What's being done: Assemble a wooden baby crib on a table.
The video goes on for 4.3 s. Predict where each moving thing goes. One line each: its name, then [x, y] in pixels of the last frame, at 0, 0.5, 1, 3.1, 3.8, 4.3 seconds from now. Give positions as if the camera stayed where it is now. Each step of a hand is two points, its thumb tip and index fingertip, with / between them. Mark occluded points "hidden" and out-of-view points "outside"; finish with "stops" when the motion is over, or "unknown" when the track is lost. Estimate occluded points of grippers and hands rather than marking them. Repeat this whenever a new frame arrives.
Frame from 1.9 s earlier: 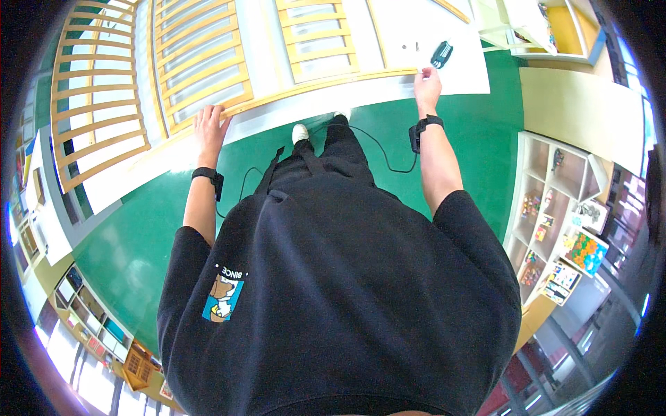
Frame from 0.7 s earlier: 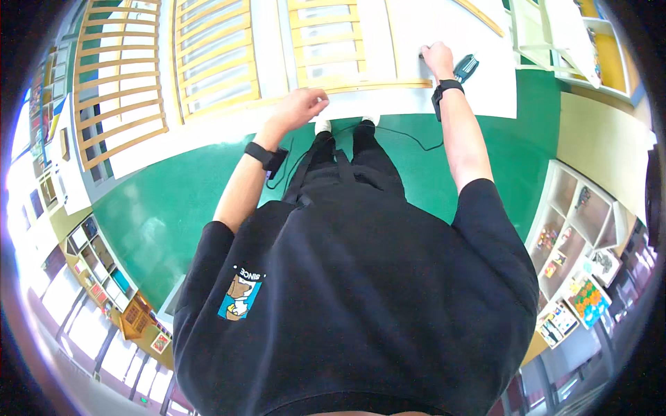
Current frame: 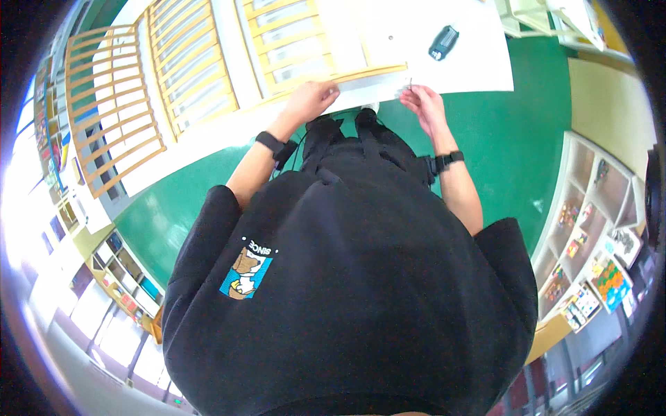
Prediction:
left hand: [337, 91]/[335, 91] [364, 73]/[363, 72] [392, 70]/[391, 57] [395, 64]/[398, 58] [392, 67]/[402, 59] [400, 70]/[398, 62]
right hand: [415, 82]/[409, 82] [404, 73]/[410, 81] [412, 78]/[408, 77] [404, 73]/[393, 80] [406, 73]/[393, 79] [412, 71]/[397, 78]

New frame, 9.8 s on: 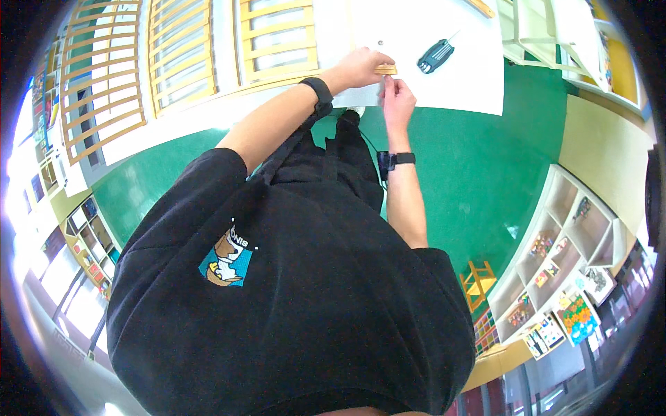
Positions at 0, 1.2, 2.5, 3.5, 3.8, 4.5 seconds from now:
small round metal nut: [380, 43] [383, 62] stops
left hand: [383, 71]/[393, 59] [390, 80]/[384, 66] stops
right hand: [391, 74]/[386, 84] [396, 65]/[392, 60] stops

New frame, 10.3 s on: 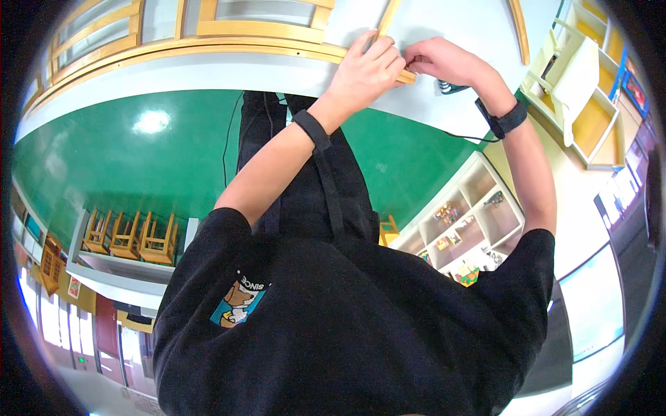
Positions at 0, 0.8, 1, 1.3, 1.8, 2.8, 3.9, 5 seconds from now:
long curved wooden rail: [519, 29] [519, 29] [519, 29] [519, 29] outside hidden hidden hidden
left hand: [397, 77]/[397, 61] [389, 82]/[387, 66] [392, 77]/[389, 61] [387, 68]/[385, 54] [435, 79]/[454, 59] [513, 59]/[510, 46] outside unknown
right hand: [416, 64]/[413, 61] [399, 69]/[396, 67] [396, 62]/[400, 62] [483, 32]/[481, 32] [504, 17]/[502, 15] unknown

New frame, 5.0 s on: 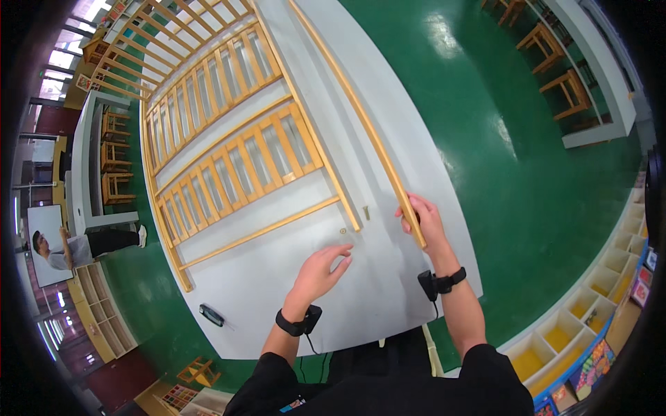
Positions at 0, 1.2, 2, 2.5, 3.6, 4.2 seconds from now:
long curved wooden rail: [362, 112] [364, 179] [361, 206] [356, 207] [354, 216] [364, 218]
metal bolt: [366, 212] [366, 212] [366, 212] [381, 204] [361, 213] [363, 214]
left hand: [347, 256]/[348, 243] [330, 191]/[333, 182] [364, 227]/[356, 179] [365, 222]/[353, 190] [359, 221]/[354, 192] [359, 224]/[352, 180]
right hand: [411, 195]/[398, 191] [356, 163]/[361, 162] [370, 190]/[373, 190] [385, 194]/[387, 200] [369, 206]/[370, 207] [375, 210]/[377, 213]

